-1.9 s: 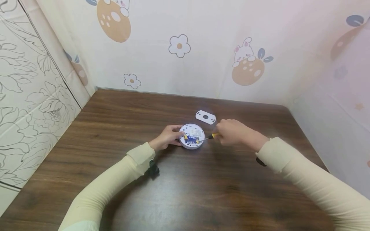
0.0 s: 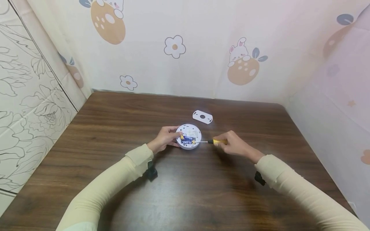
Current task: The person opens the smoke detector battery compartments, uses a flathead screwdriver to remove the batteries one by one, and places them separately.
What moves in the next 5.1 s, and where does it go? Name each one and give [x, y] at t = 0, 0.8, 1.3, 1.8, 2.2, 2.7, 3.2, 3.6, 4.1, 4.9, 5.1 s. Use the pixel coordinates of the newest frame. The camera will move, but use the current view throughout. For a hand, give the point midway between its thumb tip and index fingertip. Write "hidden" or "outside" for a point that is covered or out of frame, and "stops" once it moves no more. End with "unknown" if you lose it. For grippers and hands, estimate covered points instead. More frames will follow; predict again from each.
yellow-handled screwdriver: [213, 142] [213, 143] [213, 143] [213, 143] [214, 143] [215, 142] [220, 137] [222, 130] [228, 131] stops
right hand: [220, 143] [218, 145] [218, 145] [219, 144] [219, 144] [220, 144] [225, 139] [229, 132] [235, 133] stops

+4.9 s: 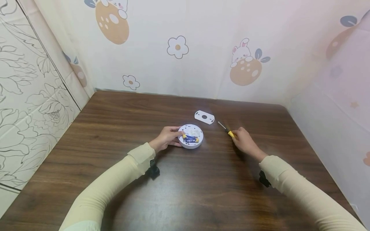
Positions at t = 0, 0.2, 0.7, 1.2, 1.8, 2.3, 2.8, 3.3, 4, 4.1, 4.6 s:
blue and yellow battery: [193, 141] [193, 141] [193, 141] [193, 141] [192, 140] [191, 140] [192, 140] [194, 137] [196, 125] [197, 124] [193, 119]
right hand: [239, 135] [239, 135] [239, 134] [225, 127] [202, 136] [198, 141] [198, 140] [202, 135] [204, 125] [204, 124] [200, 118]

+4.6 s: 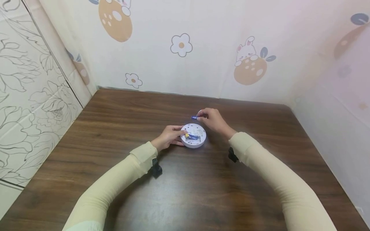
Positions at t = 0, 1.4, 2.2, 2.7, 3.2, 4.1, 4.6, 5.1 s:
blue and yellow battery: [196, 118] [189, 111] stops
right hand: [203, 118] [195, 110] [194, 111] [195, 110] [196, 111] [195, 128] [195, 136] [194, 137]

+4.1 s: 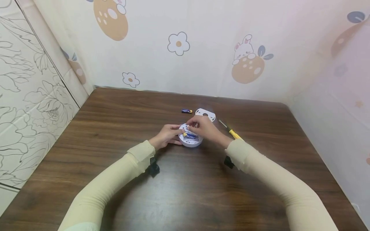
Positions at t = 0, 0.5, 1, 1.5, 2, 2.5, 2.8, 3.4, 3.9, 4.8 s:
blue and yellow battery: [190, 135] [189, 134] [189, 134] [189, 133] [189, 123] [184, 116] [184, 115] [186, 115] [185, 115] [186, 119]
right hand: [193, 127] [193, 135] [192, 136] [193, 134] [193, 124] [189, 117] [189, 115] [191, 114] [190, 114] [195, 112]

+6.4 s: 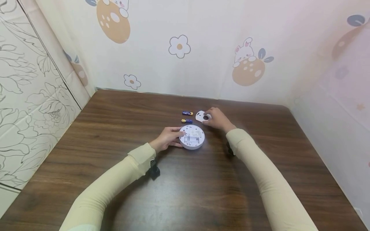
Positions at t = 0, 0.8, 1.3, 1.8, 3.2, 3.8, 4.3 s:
white oval cover plate: [204, 117] [205, 117] [203, 119] [197, 128] [191, 136] stops
left hand: [190, 132] [187, 131] [184, 137] [183, 136] [185, 135] [186, 136] [191, 137]
right hand: [209, 119] [211, 119] [208, 122] [204, 132] [196, 139] stops

